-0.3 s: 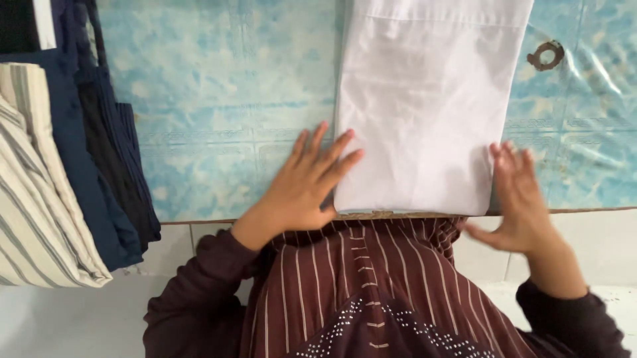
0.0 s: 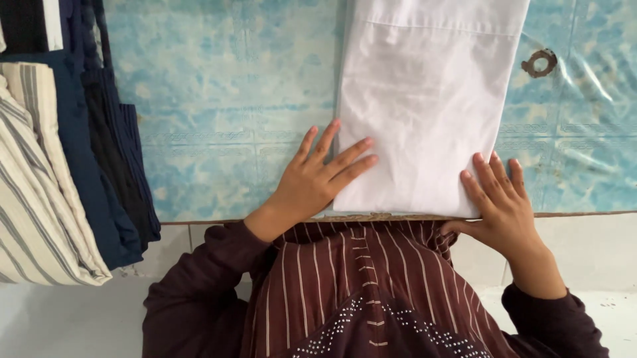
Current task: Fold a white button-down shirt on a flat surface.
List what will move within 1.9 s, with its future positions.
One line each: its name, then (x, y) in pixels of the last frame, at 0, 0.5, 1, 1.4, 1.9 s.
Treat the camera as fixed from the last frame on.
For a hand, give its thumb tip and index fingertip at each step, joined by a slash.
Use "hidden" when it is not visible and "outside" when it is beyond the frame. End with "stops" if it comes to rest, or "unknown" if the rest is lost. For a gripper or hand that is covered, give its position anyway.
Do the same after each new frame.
white button-down shirt: (423, 104) (379, 131) (375, 109) (380, 68) (371, 64)
left hand: (332, 167)/(373, 155) (337, 197)/(332, 196) (317, 150)/(305, 128) (309, 35)/outside (406, 57)/(400, 5)
right hand: (440, 227)/(463, 170) (436, 201)/(472, 170) (462, 138)/(456, 130) (445, 62)/(440, 75) (373, 74)/(364, 22)

